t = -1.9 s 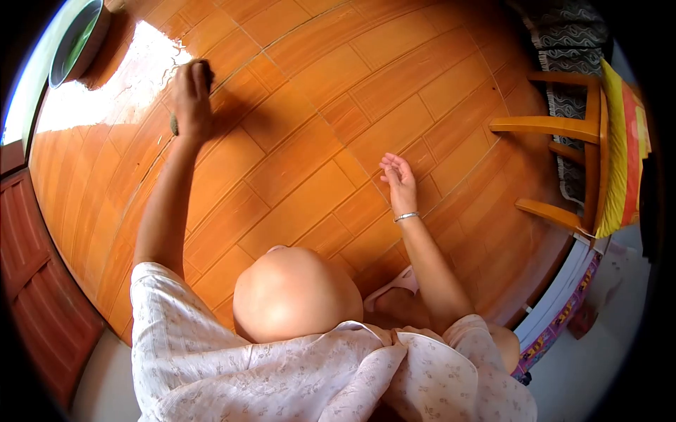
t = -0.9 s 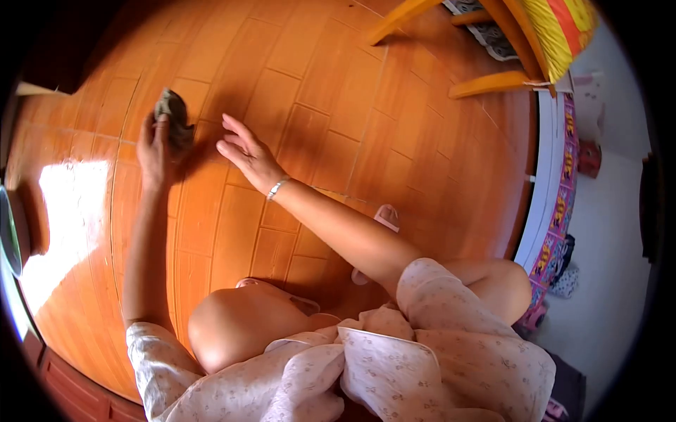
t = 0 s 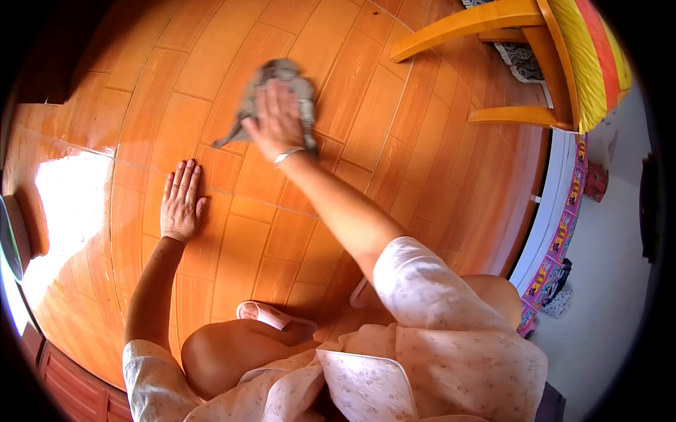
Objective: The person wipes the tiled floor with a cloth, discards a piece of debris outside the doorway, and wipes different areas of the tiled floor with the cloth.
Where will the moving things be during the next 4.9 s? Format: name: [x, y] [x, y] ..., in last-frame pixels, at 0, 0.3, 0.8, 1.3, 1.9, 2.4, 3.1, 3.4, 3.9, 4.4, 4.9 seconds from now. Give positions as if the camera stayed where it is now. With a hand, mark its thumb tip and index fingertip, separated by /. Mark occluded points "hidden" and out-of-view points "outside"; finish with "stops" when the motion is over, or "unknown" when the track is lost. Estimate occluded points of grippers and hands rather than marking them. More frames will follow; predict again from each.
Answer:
grey cloth: [277, 100] [284, 121] [266, 36] [195, 52] [378, 91] [335, 52] [430, 28] outside outside [378, 10] [406, 27]
left hand: [203, 196]/[194, 166] [203, 197]/[193, 166] [202, 198]/[192, 166] [199, 203]/[189, 169] [206, 219]/[195, 170] [216, 182]/[202, 162] [260, 133]/[219, 124] [260, 134]/[219, 123] [257, 139]/[219, 128] [248, 146]/[212, 138] [254, 131]/[223, 127]
right hand: [246, 123]/[264, 90] [278, 143]/[276, 113] [258, 39]/[257, 29] [220, 15]/[214, 19] [377, 80]/[381, 75] [357, 42]/[349, 40] [423, 29]/[428, 25] outside outside [392, 21]/[388, 17] [425, 38]/[421, 30]

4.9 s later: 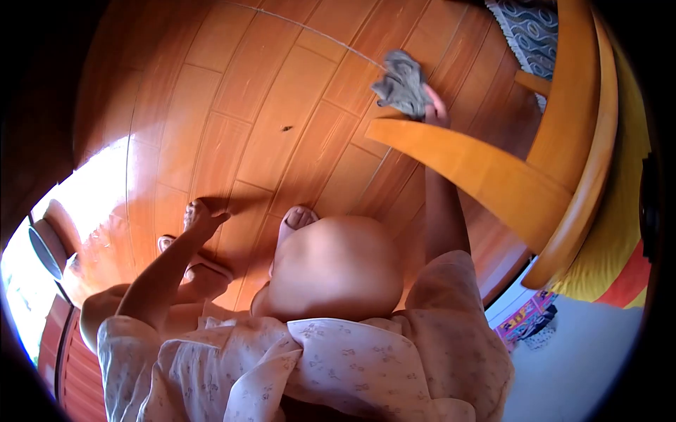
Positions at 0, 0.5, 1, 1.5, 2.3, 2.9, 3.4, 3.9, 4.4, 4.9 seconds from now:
grey cloth: [402, 84] [357, 157] [193, 125] [384, 66] [178, 127] [191, 130] [84, 224] [265, 135] [300, 123] [325, 161]
yellow wooden chair: [555, 174] [555, 174] [555, 174] [555, 174] [555, 174] [555, 174] [555, 174] [555, 174] [555, 174] [539, 190]
left hand: [226, 215]/[204, 204] [223, 219]/[213, 214] [261, 208]/[258, 204] [294, 215]/[294, 209] [252, 188]/[249, 175] [211, 163]/[205, 134] [73, 219]/[70, 221] [268, 165]/[263, 134] [342, 191]/[350, 140] [459, 202]/[468, 132]
right hand: [422, 103]/[422, 89] [339, 174]/[342, 155] [230, 110]/[220, 93] [355, 72]/[376, 58] [205, 127]/[195, 111] [270, 117]/[266, 100] [253, 130]/[246, 120] [298, 188]/[303, 165] [312, 141]/[317, 120] [356, 218]/[356, 202]

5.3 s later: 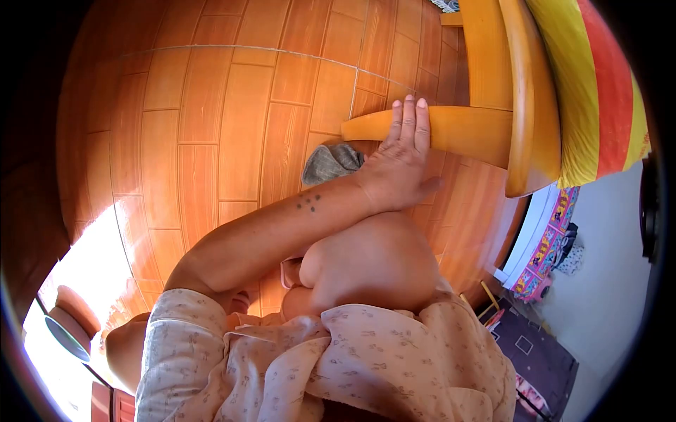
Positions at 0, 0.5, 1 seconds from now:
grey cloth: [332, 165] [354, 107] [350, 112]
yellow wooden chair: [502, 116] [507, 139] [505, 147]
left hand: [439, 174]/[418, 102] [403, 188]/[414, 150] [168, 156]/[156, 129]
right hand: [314, 300]/[319, 286] [356, 114]/[363, 99] [345, 125]/[352, 105]

